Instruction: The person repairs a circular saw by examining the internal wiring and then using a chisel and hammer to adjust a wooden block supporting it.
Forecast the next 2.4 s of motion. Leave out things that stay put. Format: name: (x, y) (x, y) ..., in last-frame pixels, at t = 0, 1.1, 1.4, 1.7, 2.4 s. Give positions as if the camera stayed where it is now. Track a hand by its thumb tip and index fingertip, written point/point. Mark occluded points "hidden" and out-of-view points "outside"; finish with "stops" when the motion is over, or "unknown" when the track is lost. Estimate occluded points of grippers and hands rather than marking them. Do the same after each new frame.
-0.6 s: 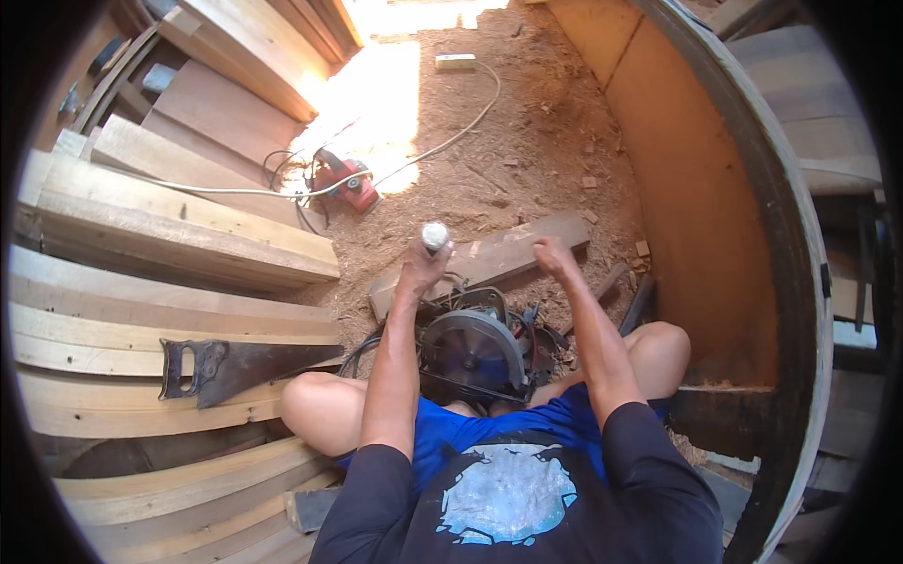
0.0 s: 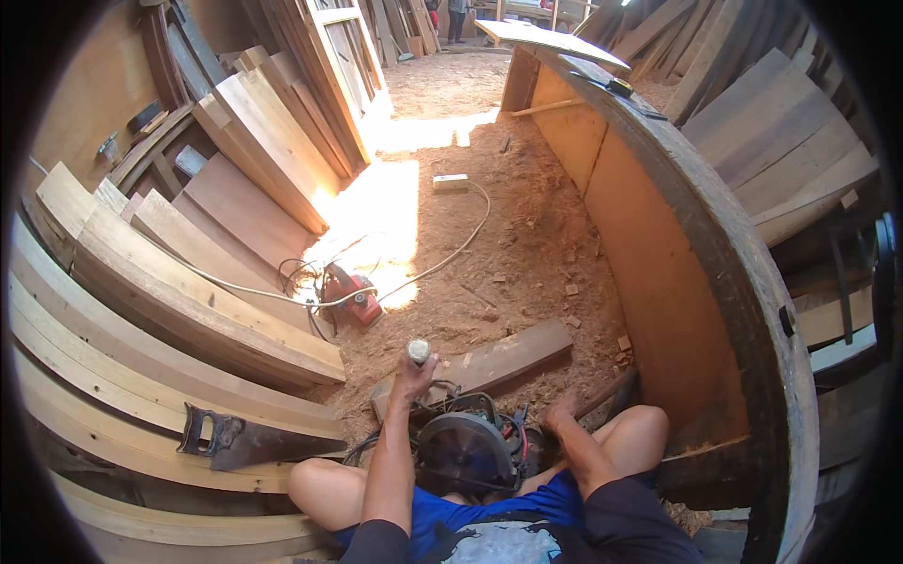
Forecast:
small hammer: hidden (528, 383) (521, 402) stops
right hand: (549, 418)/(556, 406) (530, 405)/(534, 394) (523, 422)/(529, 408) (516, 424)/(524, 409) (512, 428)/(526, 412)

